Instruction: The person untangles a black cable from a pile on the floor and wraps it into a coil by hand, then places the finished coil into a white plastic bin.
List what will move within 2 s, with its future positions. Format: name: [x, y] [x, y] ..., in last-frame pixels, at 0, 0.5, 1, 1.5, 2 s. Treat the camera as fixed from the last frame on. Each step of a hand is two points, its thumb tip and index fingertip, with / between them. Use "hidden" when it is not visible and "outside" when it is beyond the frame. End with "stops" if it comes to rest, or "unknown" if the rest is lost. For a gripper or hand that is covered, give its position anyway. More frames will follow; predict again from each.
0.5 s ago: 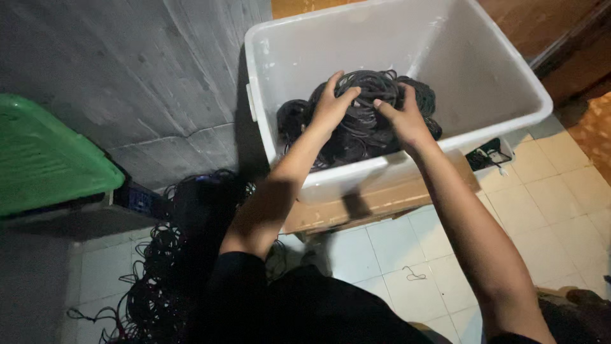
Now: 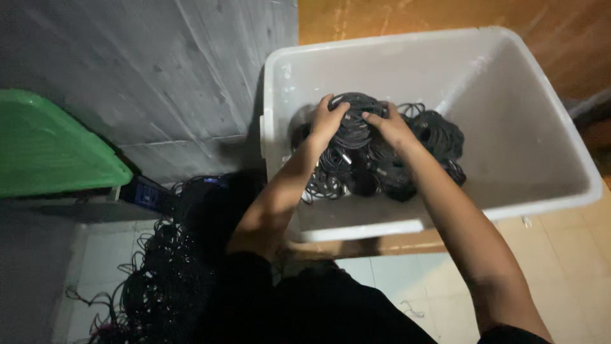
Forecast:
coiled black cable: [355, 119] [312, 99] [308, 100] [308, 101] hidden
left hand: [347, 106]/[333, 96] [300, 90]/[293, 88] [304, 95]/[288, 91] [307, 98]/[295, 88] [284, 94]/[274, 83]
right hand: [364, 115]/[378, 105] [319, 90]/[325, 84] [316, 96]/[318, 86] [315, 103]/[311, 98] [286, 87]/[282, 79]

